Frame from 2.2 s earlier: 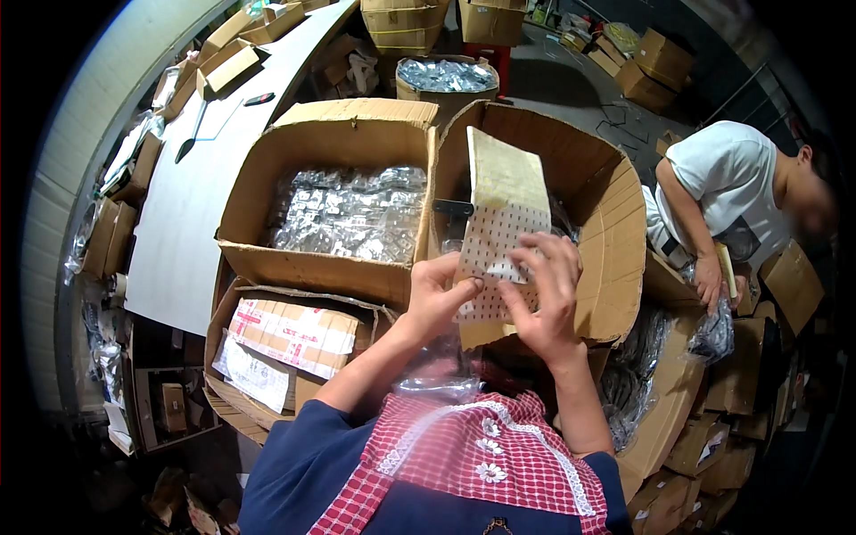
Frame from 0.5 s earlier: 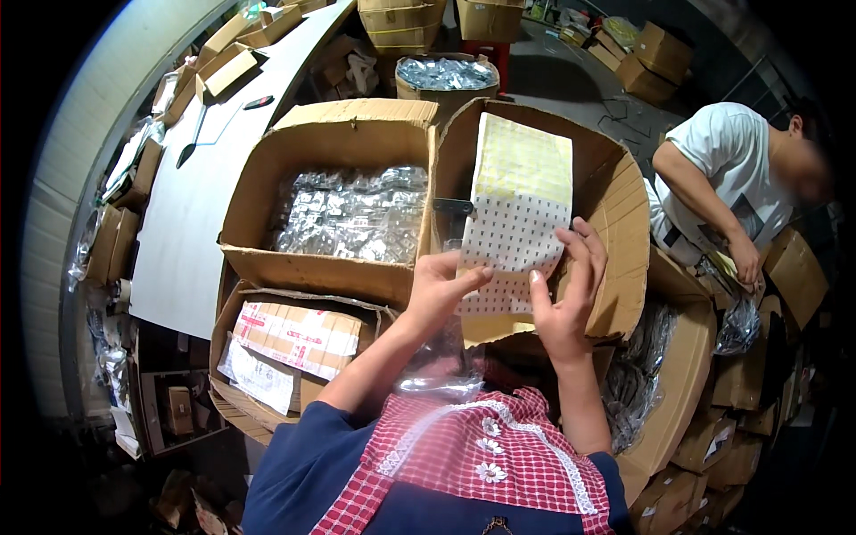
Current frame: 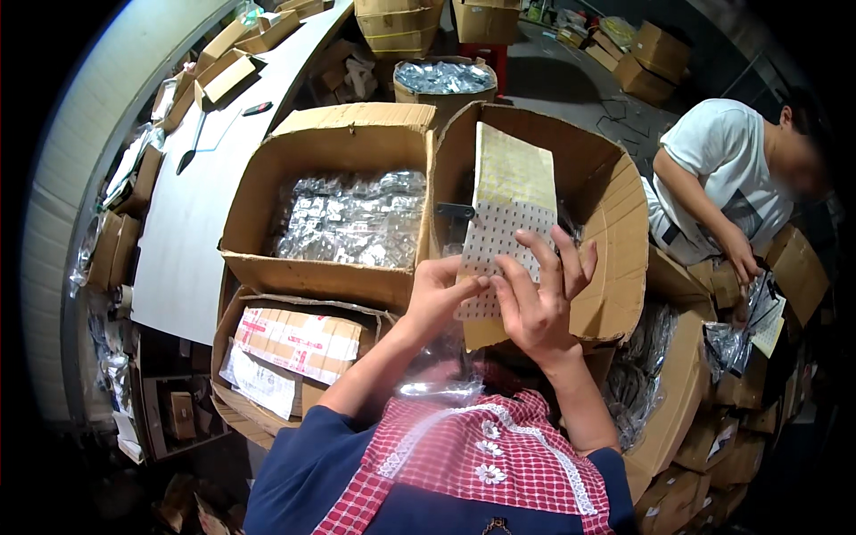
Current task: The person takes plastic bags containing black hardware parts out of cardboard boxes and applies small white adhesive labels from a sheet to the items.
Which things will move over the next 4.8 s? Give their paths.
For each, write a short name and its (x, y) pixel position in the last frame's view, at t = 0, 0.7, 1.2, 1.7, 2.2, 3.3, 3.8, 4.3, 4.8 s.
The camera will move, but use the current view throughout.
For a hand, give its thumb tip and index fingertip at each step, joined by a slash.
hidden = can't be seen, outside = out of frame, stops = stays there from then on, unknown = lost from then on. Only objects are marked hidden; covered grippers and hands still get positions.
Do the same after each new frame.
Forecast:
sheet of small white labels with yellow backing: (511, 225) (504, 224) (505, 223) (513, 221) (513, 221) (514, 253) (514, 253) (515, 239) (512, 276)
left hand: (484, 280)/(491, 272) (481, 281)/(489, 275) (476, 278)/(484, 276) (473, 273)/(486, 274) (471, 278)/(485, 272) (493, 285)/(490, 282) (492, 288)/(495, 279) (481, 290)/(490, 276) (488, 300)/(490, 288)
right hand: (505, 280)/(508, 265) (519, 244)/(512, 209) (500, 275)/(502, 264) (497, 280)/(499, 267) (497, 278)/(496, 258) (504, 210)/(488, 175) (509, 193)/(510, 141) (555, 220)/(577, 193) (502, 215)/(490, 159)

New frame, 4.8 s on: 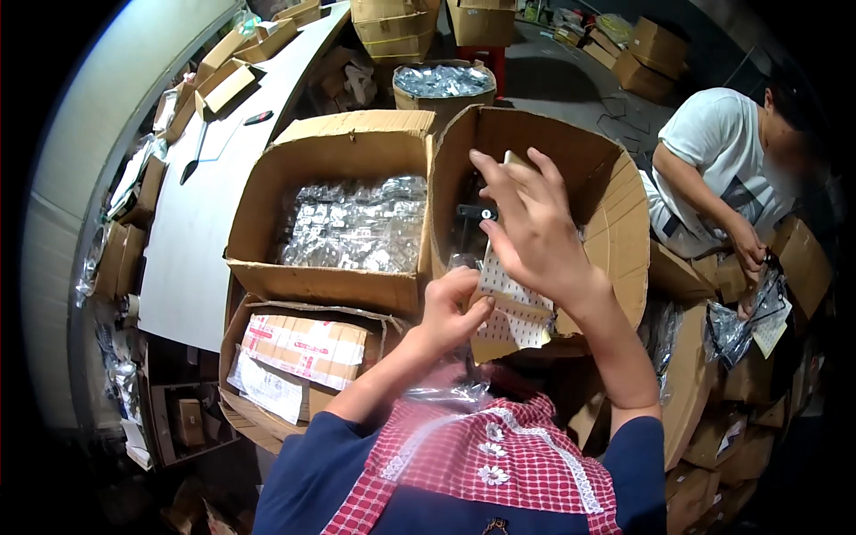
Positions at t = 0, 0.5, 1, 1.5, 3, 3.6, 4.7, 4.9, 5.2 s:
sheet of small white labels with yellow backing: (514, 278) (516, 318) (283, 251) (403, 243) (671, 357) (629, 360) (616, 370) (610, 370) (595, 367)
black hardware part in clear plastic bag: (459, 310) (487, 278) (566, 235) (569, 271) hidden hidden hidden hidden hidden
black hardware part in clear plastic bag: hidden hidden hidden hidden (737, 465) (558, 350) (578, 342) (570, 337) (561, 321)
left hand: (490, 303)/(492, 291) (474, 322)/(485, 315) (252, 264)/(263, 230) (341, 239)/(350, 224) (628, 364)/(652, 340) (583, 376)/(590, 370) (592, 384)/(601, 371) (585, 383)/(594, 370) (558, 383)/(569, 367)
right hand: (501, 219)/(487, 164) (554, 229)/(532, 172) (661, 197)/(663, 159) (634, 298)/(650, 269) (730, 434)/(751, 421) (695, 368)/(715, 340) (670, 302)/(681, 295) (666, 294)/(657, 278) (652, 273)/(644, 273)

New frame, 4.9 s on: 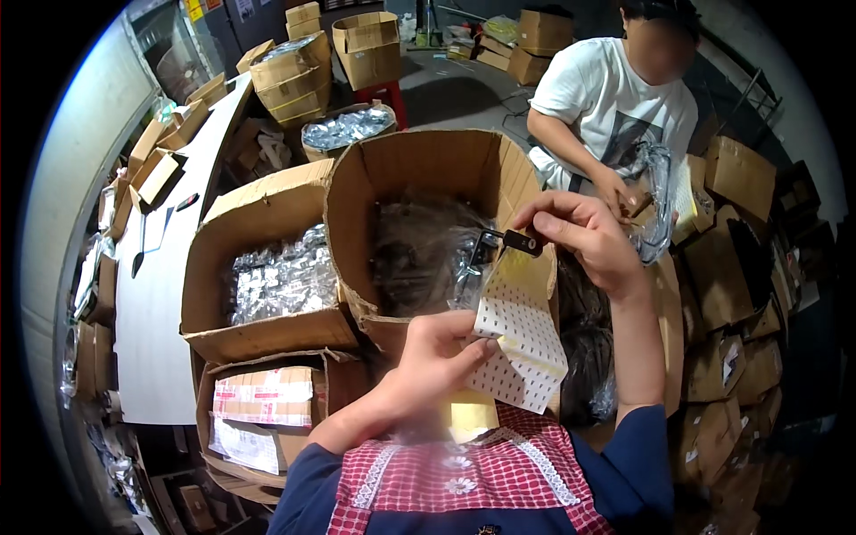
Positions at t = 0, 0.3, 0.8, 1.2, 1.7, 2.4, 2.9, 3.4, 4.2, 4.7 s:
sheet of small white labels with yellow backing: (518, 328) (496, 328) (280, 317) (329, 297) (484, 334) (486, 338) (508, 334) (564, 376) (595, 389) (607, 398)
black hardware part in clear plastic bag: (461, 308) (447, 295) (482, 281) (460, 283) hidden hidden hidden hidden hidden hidden
left hand: (494, 347)/(503, 332) (458, 350)/(469, 335) (234, 319)/(244, 296) (281, 296)/(292, 282) (482, 337)/(491, 319) (499, 347)/(513, 341) (511, 367)/(528, 360) (572, 381)/(583, 378) (609, 399)/(612, 402) (616, 404)/(619, 409)
right hand: (535, 233)/(524, 224) (517, 221)/(514, 226) (539, 187)/(534, 196) (509, 254)/(510, 253) (513, 323)/(515, 306) (524, 350)/(532, 339) (537, 364)/(560, 344) (601, 381)/(632, 358) (625, 399)/(656, 380) (635, 410)/(666, 387)

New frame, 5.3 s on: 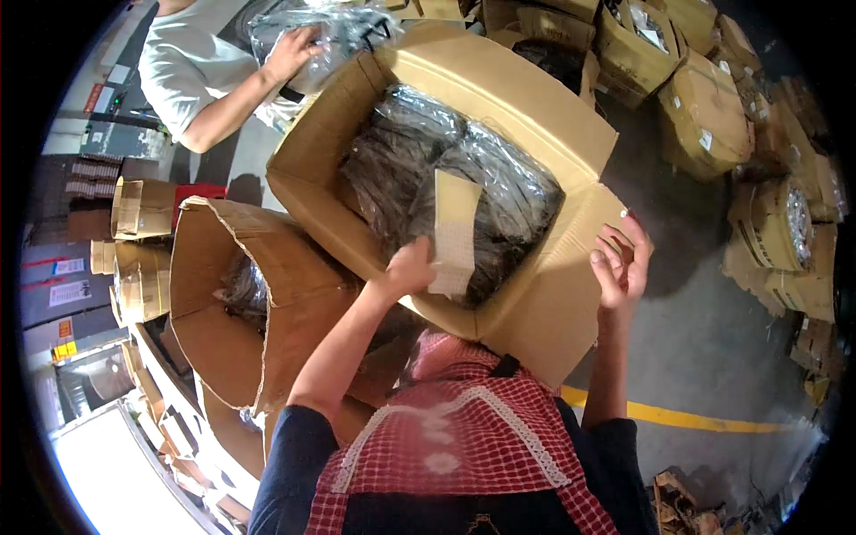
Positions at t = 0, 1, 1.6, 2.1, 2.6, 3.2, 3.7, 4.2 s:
sheet of small white labels with yellow backing: (453, 235) (458, 256) stops
black hardware part in clear plastic bag: hidden (502, 183) (495, 176) (470, 248) (439, 273) (209, 328) (254, 289) hidden
left hand: (431, 268)/(427, 246) (491, 227)/(522, 216) (475, 141)/(488, 128) (514, 167)/(519, 180) (479, 196)/(487, 207) (200, 273)/(203, 253) (233, 271)/(228, 267) (464, 207)/(477, 193)
right hand: (595, 253)/(625, 219) (585, 247)/(608, 217) (615, 253)/(639, 229) (551, 172)/(548, 170) (512, 191)/(523, 191) (517, 225)/(526, 220) (574, 221)/(571, 216) (602, 252)/(603, 236)

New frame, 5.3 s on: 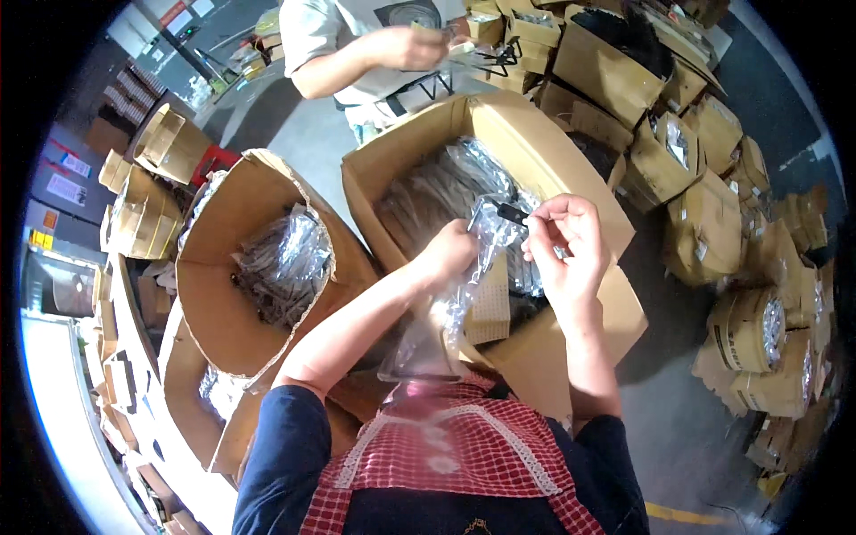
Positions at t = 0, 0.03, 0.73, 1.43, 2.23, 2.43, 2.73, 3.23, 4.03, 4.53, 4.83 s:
sheet of small white labels with yellow backing: (487, 301) (487, 301) (487, 301) (478, 297) (509, 270) (499, 259) (488, 304) (475, 299) (477, 309) (473, 306) (493, 309)
black hardware part in clear plastic bag: (457, 284) (456, 282) (258, 235) (302, 260) (296, 259) (296, 259) (296, 259) (296, 259) (296, 259) hidden hidden
left hand: (487, 240)/(490, 245) (486, 240)/(490, 245) (244, 195)/(252, 185) (317, 242)/(318, 227) (501, 305)/(510, 283) (498, 301)/(506, 287) (483, 331)/(503, 307) (476, 308)/(471, 282) (463, 301)/(467, 286) (477, 294)/(476, 282) (492, 294)/(494, 284)
right hand: (531, 223)/(546, 208) (530, 222)/(544, 208) (510, 268)/(512, 260) (470, 295)/(486, 290) (542, 274)/(553, 246) (544, 276)/(569, 234) (499, 320)/(501, 280) (488, 308)/(498, 281) (500, 309)/(515, 298) (502, 285)/(510, 278) (523, 289)/(525, 282)

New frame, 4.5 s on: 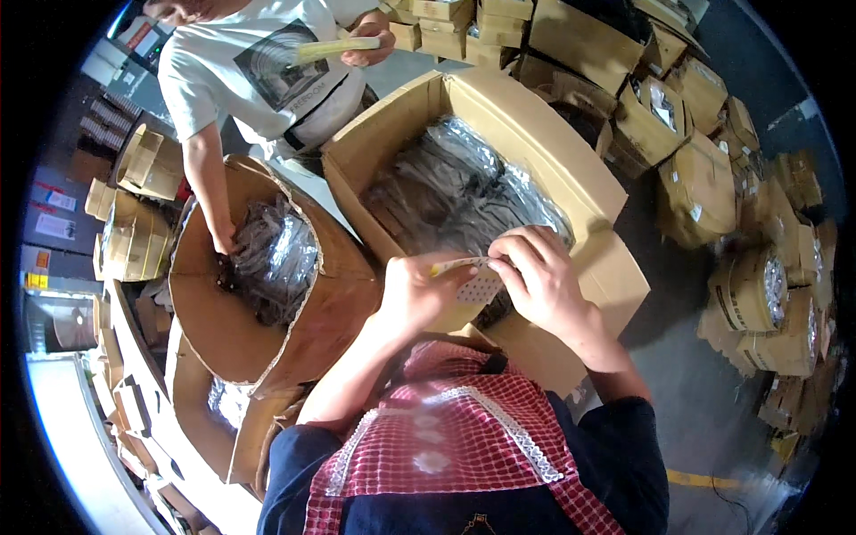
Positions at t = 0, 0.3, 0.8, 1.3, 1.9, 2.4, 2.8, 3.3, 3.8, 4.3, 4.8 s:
sheet of small white labels with yellow backing: (468, 285) (490, 286) (485, 282) (486, 284) (486, 284) (486, 284) (486, 284) (486, 284) (486, 284) (486, 284) hidden
black hardware part in clear plastic bag: hidden hidden hidden (522, 238) (509, 172) (479, 225) (459, 233) (316, 163) (267, 276) (208, 286) (194, 327)
left hand: (471, 272)/(469, 260) (488, 271)/(489, 261) (499, 268)/(496, 259) (516, 220)/(534, 210) (514, 191)/(528, 187) (469, 247)/(480, 226) (461, 254)/(471, 236) (318, 209)/(317, 179) (249, 268)/(248, 264) (138, 294)/(160, 290) (169, 343)/(194, 337)
right hand: (496, 261)/(504, 253) (519, 264)/(520, 256) (612, 256)/(616, 254) (625, 293)/(629, 292) (649, 244)/(652, 241) (562, 174)/(567, 174) (544, 192)/(556, 183) (580, 156)/(586, 170) (534, 199)/(537, 209) (321, 297)/(308, 281) (319, 382)/(302, 360)

